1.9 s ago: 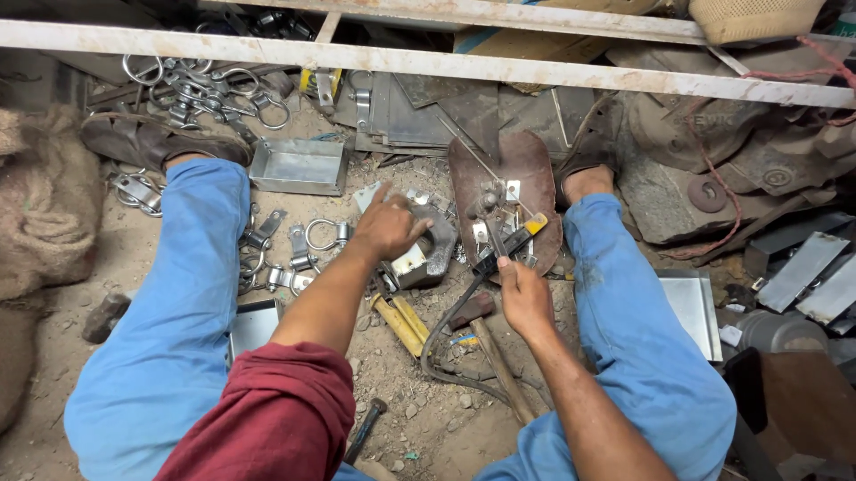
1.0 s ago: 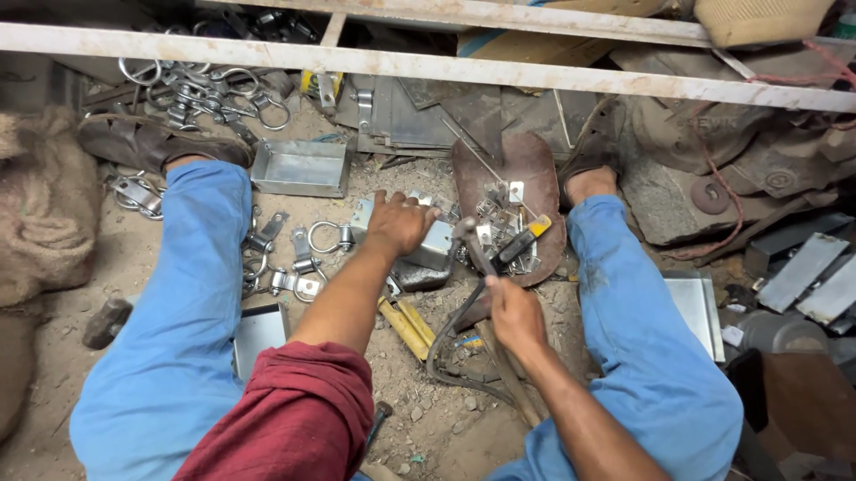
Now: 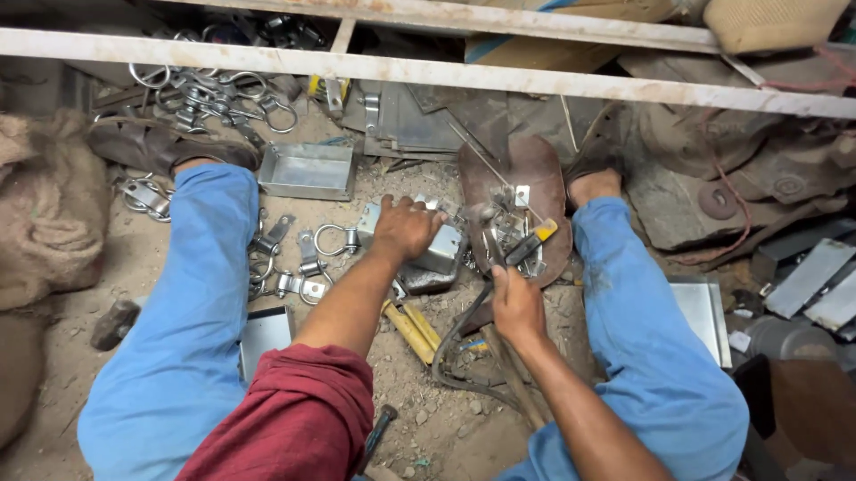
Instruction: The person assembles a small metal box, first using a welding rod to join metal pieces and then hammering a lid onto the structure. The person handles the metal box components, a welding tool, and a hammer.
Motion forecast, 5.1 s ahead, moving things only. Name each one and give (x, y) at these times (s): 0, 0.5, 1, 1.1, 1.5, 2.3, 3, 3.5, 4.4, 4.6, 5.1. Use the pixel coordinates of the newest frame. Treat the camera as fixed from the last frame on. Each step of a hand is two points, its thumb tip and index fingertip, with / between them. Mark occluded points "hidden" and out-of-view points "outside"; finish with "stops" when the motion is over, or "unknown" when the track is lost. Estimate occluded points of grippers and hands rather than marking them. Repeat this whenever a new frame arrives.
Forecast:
small galvanized metal box: (411, 235) (413, 249) (420, 231) (432, 226) (437, 227) (443, 224) (442, 225) (441, 223) (434, 222) (422, 221) (409, 188)
small metal-handled hammer: (494, 250) (513, 245) (501, 248) (517, 249) (537, 237) (525, 252) (497, 270) (494, 268) (487, 273) (529, 256) (518, 257)
left hand: (441, 219)/(429, 224) (432, 259)/(432, 236) (452, 258)/(438, 274) (459, 259)/(442, 276) (461, 263)/(449, 274) (462, 259)/(450, 266) (466, 265)/(453, 266) (465, 264)/(450, 266) (458, 256)/(442, 262) (448, 242)/(438, 245) (427, 217)/(425, 213)
right hand: (496, 272)/(502, 288) (520, 269)/(517, 295) (511, 281)/(516, 301) (524, 283)/(525, 298) (538, 276)/(533, 292) (527, 288)/(530, 300) (503, 298)/(514, 309) (499, 297)/(508, 307) (497, 303)/(504, 310) (531, 286)/(533, 309) (525, 285)/(526, 308)

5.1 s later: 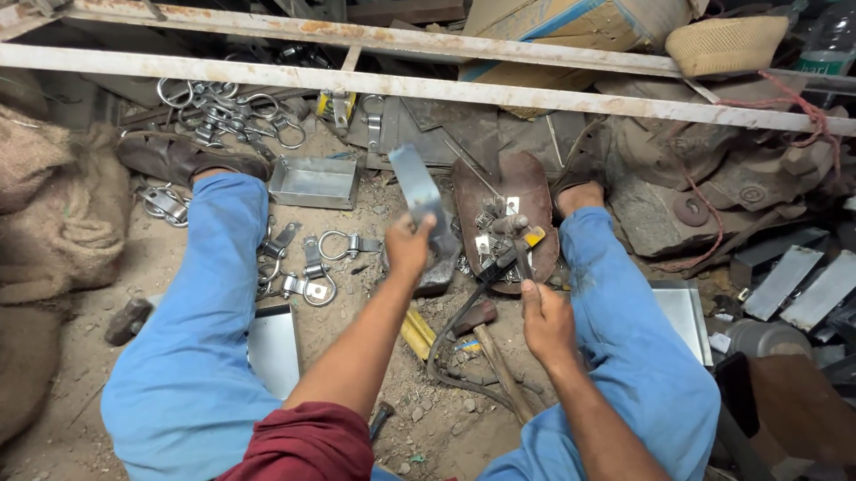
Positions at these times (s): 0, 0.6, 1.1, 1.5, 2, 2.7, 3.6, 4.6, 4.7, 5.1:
small galvanized metal box: (419, 194) (416, 237) (415, 237) (417, 238) (401, 237) (430, 253) (425, 248) stops
small metal-handled hammer: (520, 261) (473, 282) (468, 289) (453, 298) (457, 350) (376, 367) (391, 378) stops
heavy wooden-handled hammer: (499, 369) (499, 369) (499, 369) (499, 369) (499, 369) (499, 369) (496, 366) (526, 319) (518, 324) (513, 307)
dark steel chisel punch: (379, 420) (379, 420) (379, 420) (379, 420) (379, 420) hidden (381, 409) (394, 260) (408, 236) (415, 223)
left hand: (435, 218)/(434, 215) (440, 286)/(438, 286) (438, 287)/(436, 288) (442, 284)/(435, 283) (402, 283)/(402, 263) (445, 301)/(456, 297) (380, 418)/(375, 405) (403, 258)/(392, 250) (420, 236)/(405, 226) (432, 231)/(417, 221)
right hand: (526, 282)/(526, 305) (483, 297)/(492, 309) (481, 306)/(491, 316) (469, 315)/(478, 320) (476, 361)/(489, 369) (422, 418)/(427, 414) (494, 363)/(511, 349) (521, 324)/(524, 323) (516, 329)/(519, 326) (511, 330)/(518, 326)

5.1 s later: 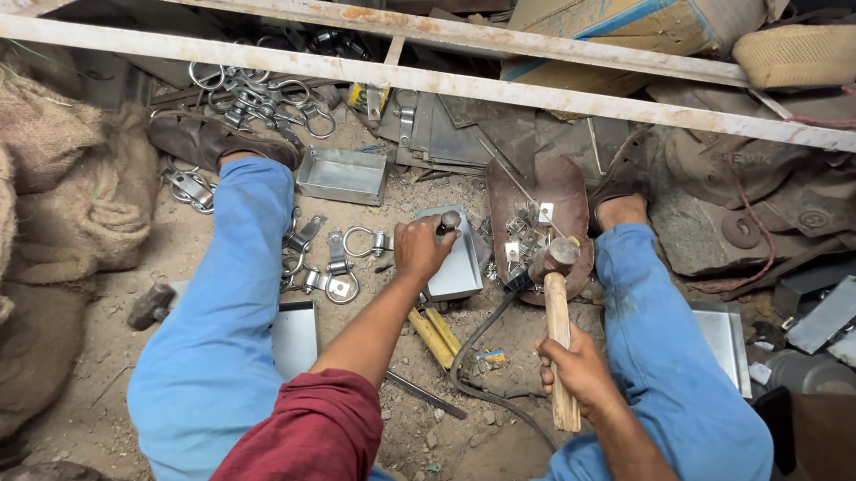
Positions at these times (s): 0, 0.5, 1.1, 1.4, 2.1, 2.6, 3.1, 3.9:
small galvanized metal box: (451, 255) (451, 255) (451, 255) (451, 255) (451, 255) (451, 255) (452, 251) (431, 270)
heavy wooden-handled hammer: (559, 331) (550, 311) (523, 308) (512, 272) (584, 222) (552, 289) (551, 315) (559, 321)
dark steel chisel punch: (445, 227) (450, 226) (452, 228) (457, 229) (457, 229) (403, 220) (416, 251) hidden
left hand: (460, 235)/(444, 224) (463, 235)/(447, 216) (465, 241)/(454, 229) (469, 244)/(457, 230) (470, 241)/(459, 223) (424, 218)/(418, 220) (434, 259)/(422, 261) (462, 277)/(461, 297)
right hand: (538, 343)/(545, 339) (533, 341)/(539, 334) (515, 345)/(517, 332) (512, 297)/(517, 306) (518, 244)/(528, 261) (563, 305)/(566, 327) (556, 323)/(561, 346) (556, 319)/(558, 341)

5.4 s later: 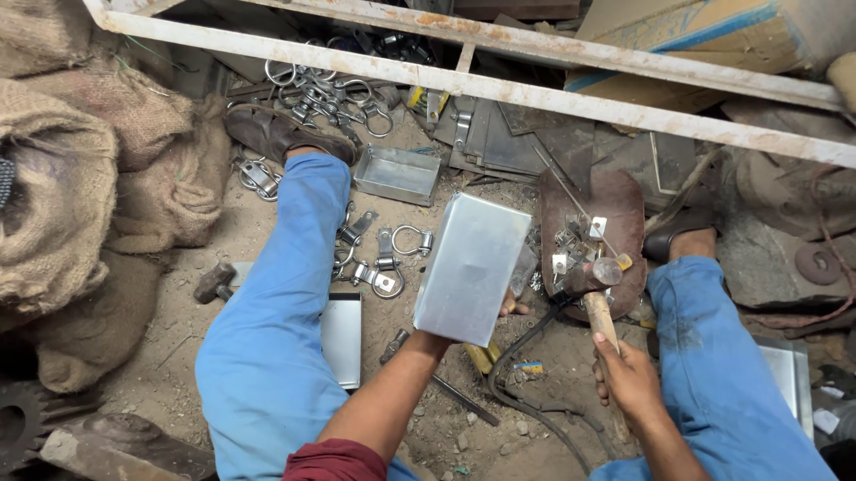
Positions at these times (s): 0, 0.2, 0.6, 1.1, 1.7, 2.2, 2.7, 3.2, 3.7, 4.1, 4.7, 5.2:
small galvanized metal box: (472, 270) (462, 253) (497, 268) (500, 253) stops
heavy wooden-handled hammer: (606, 338) (606, 336) (611, 337) (607, 339) (606, 341) (602, 343) (601, 344) (600, 341) (600, 337) (607, 331) (617, 320) (628, 330)
dark steel chisel punch: hidden hidden (467, 261) (449, 251) (493, 238) (498, 239) (502, 238) (504, 237) (504, 237) (508, 240) (499, 225) (506, 227)
left hand: (476, 270)/(503, 268) (474, 270)/(482, 265) (471, 270)/(462, 269) (464, 249)/(460, 241) (505, 247)/(505, 234) (507, 249)/(503, 237) (509, 245)/(508, 236) (512, 247)/(510, 236) (511, 246)/(508, 239) (514, 251)/(510, 240) (502, 233)/(502, 225) (511, 239)/(505, 230)
right hand: (599, 337)/(595, 361) (598, 334)/(594, 357) (604, 336)/(600, 357) (602, 336)/(595, 357) (600, 339)/(596, 360) (596, 341)/(593, 364) (593, 342)/(592, 366) (593, 339)/(591, 363) (593, 339)/(592, 362) (703, 300)/(698, 311) (603, 325)/(606, 345) (619, 330)/(614, 351)

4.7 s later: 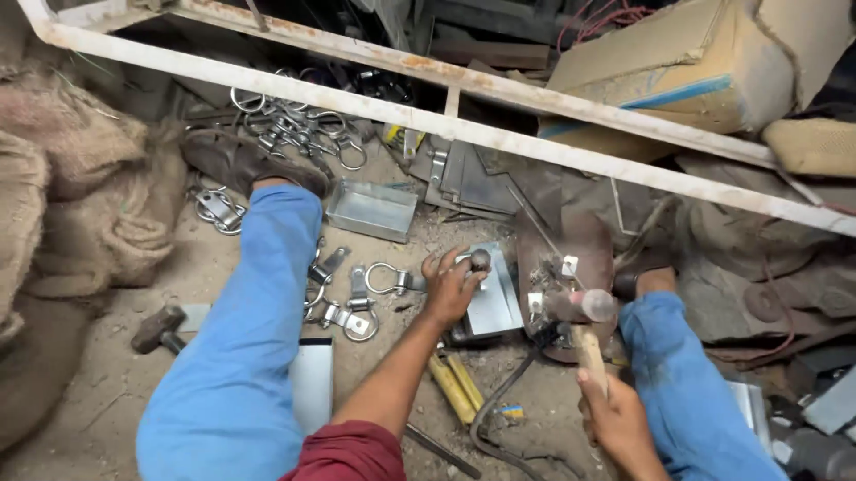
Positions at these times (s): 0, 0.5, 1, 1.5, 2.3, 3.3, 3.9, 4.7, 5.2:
heavy wooden-handled hammer: (594, 369) (605, 380) (819, 387) hidden hidden (602, 373) (742, 357) (756, 344) (537, 309)
left hand: (479, 274)/(479, 265) (489, 281)/(482, 270) (491, 284)/(483, 277) (488, 282)/(482, 271) (490, 290)/(483, 274) (488, 275)/(483, 266) (487, 292)/(483, 276) (483, 277)/(483, 266) (475, 296)/(475, 279)
right hand: (581, 374)/(583, 394) (598, 381)/(592, 402) (773, 400)/(742, 395) (637, 283)/(644, 291) (568, 281)/(583, 294) (593, 379)/(593, 399) (558, 314)/(560, 325) (661, 323)/(651, 338) (526, 316)/(534, 336)

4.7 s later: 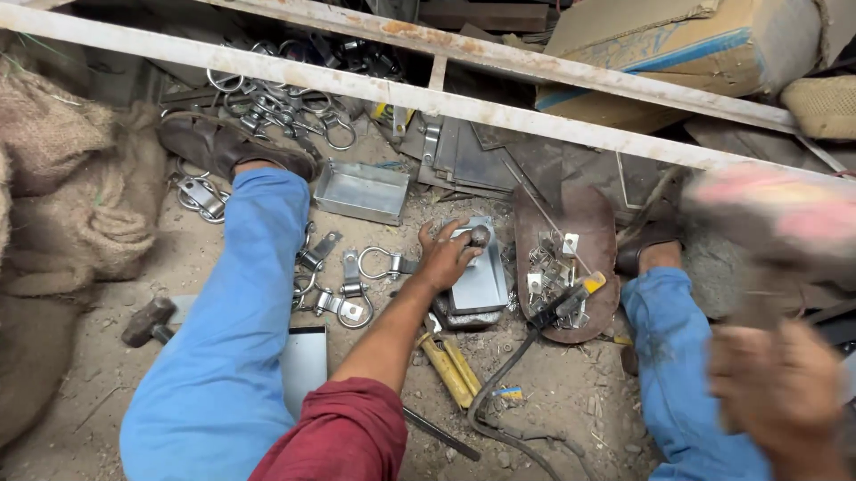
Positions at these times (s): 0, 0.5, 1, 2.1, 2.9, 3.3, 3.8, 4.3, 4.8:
small galvanized metal box: (476, 269) (476, 269) (476, 269) (476, 269) (469, 285) (468, 286) (468, 286) (478, 283) (479, 281)
heavy wooden-handled hammer: (765, 307) (535, 283) (641, 297) (569, 385) (569, 412) (545, 412) stops
dark steel chisel punch: (475, 242) (469, 252) (471, 243) (405, 410) outside stops
left hand: (478, 253)/(478, 242) (472, 273)/(471, 255) (475, 255)/(470, 243) (396, 415)/(394, 407) (468, 326)/(470, 325) (376, 330)/(369, 319) (364, 322)/(363, 324) (361, 318)/(362, 321) (363, 320)/(360, 315)
right hand: (664, 292)/(653, 307) (523, 291)/(533, 310) (622, 309)/(621, 327) (568, 407)/(583, 395) (578, 425)/(577, 407) (551, 370)/(555, 368) (564, 282)/(561, 293) (448, 337)/(464, 315) (479, 335)/(486, 331)

